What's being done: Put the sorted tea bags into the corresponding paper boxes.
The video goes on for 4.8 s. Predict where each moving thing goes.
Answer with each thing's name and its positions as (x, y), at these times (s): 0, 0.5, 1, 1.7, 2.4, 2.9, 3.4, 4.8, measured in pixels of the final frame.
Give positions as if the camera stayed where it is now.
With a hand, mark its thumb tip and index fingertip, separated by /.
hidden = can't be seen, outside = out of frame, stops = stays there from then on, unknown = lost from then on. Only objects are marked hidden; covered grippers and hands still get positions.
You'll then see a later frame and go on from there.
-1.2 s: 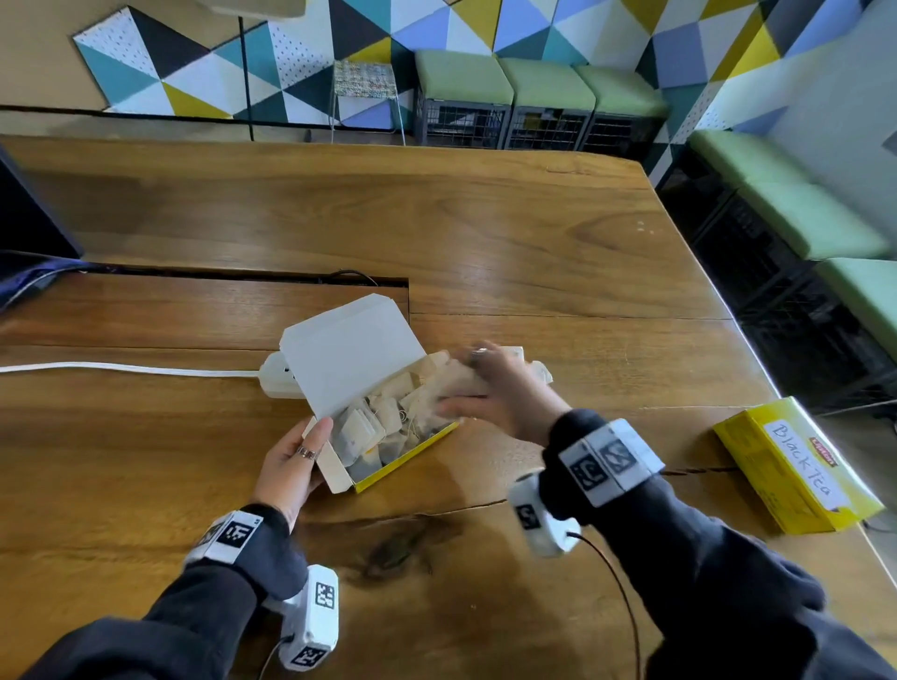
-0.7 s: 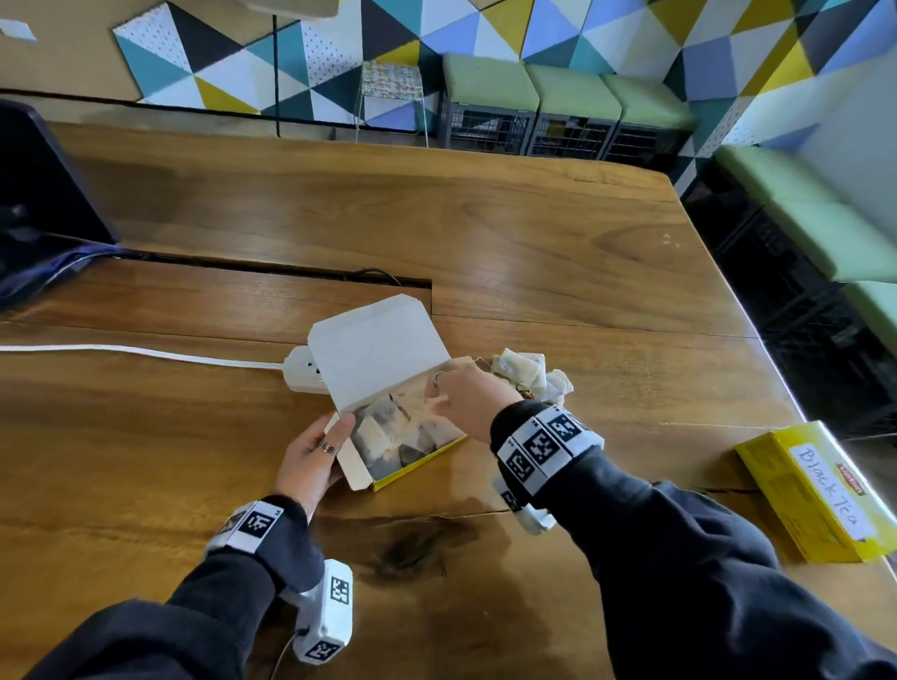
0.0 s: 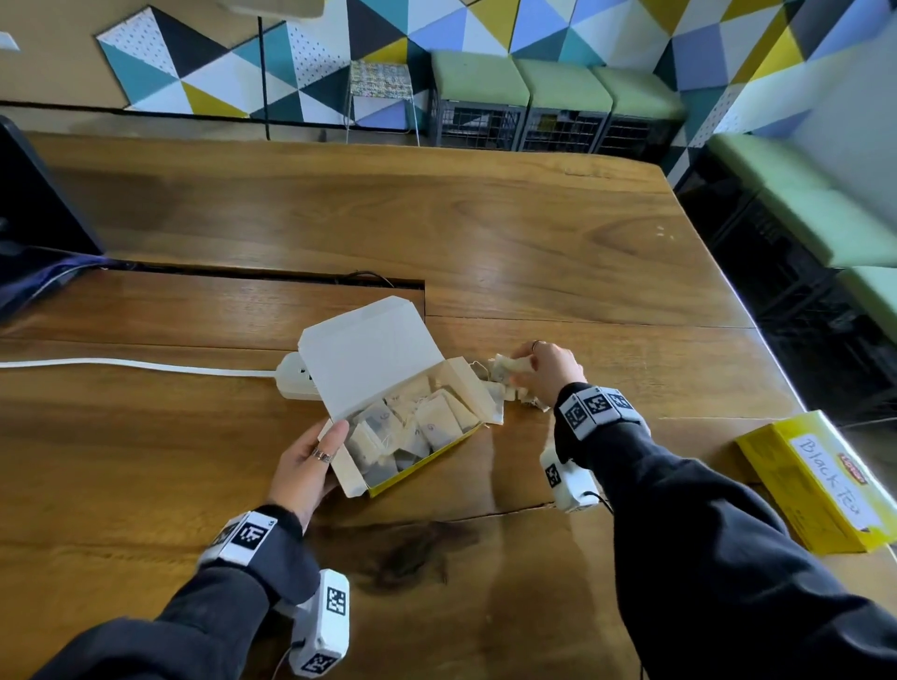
yellow Green Tea box: (406, 428) (405, 431) (399, 437) (402, 433) (403, 434) (404, 431) (367, 437) (370, 443)
bunch of tea bags: (510, 372) (408, 374) (384, 430) hidden hidden hidden hidden hidden
single white tea bag: (544, 390) (544, 390) (544, 390) (544, 390) (544, 390) (537, 393) (518, 375) hidden
left hand: (343, 423)/(350, 414) (344, 421)/(354, 414) (347, 422)/(357, 417) (346, 421)/(353, 414) (347, 422)/(355, 416) (340, 422)/(349, 414) (298, 423)/(314, 416) (311, 422)/(323, 415)
right hand: (507, 371)/(510, 364) (418, 381)/(422, 358) (392, 400)/(394, 397) (459, 408)/(451, 413) (395, 435)/(408, 435) (527, 391)/(549, 369) (508, 366)/(507, 353) (422, 432)/(402, 418)

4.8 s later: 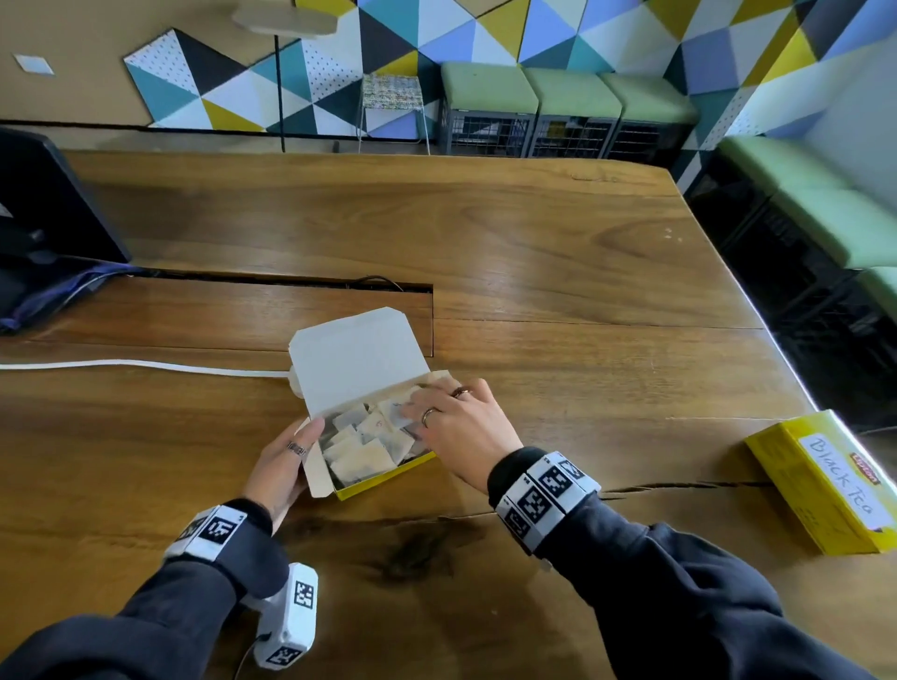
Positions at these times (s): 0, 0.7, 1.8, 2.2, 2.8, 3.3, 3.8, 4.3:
yellow Green Tea box: (378, 440) (581, 431) (591, 439) (582, 440) (578, 439) (601, 452) (674, 381) (720, 369)
left hand: (322, 419)/(334, 412) (536, 387)/(530, 385) (573, 464)/(556, 401) (549, 454)/(549, 398) (535, 462)/(541, 404) (528, 515)/(507, 417) (533, 553)/(530, 450) (533, 554)/(526, 448)
right hand: (429, 430)/(410, 415) (642, 432)/(645, 409) (626, 469)/(625, 426) (618, 469)/(618, 428) (601, 490)/(612, 442) (606, 492)/(626, 407) (672, 406)/(698, 356) (708, 384)/(747, 346)

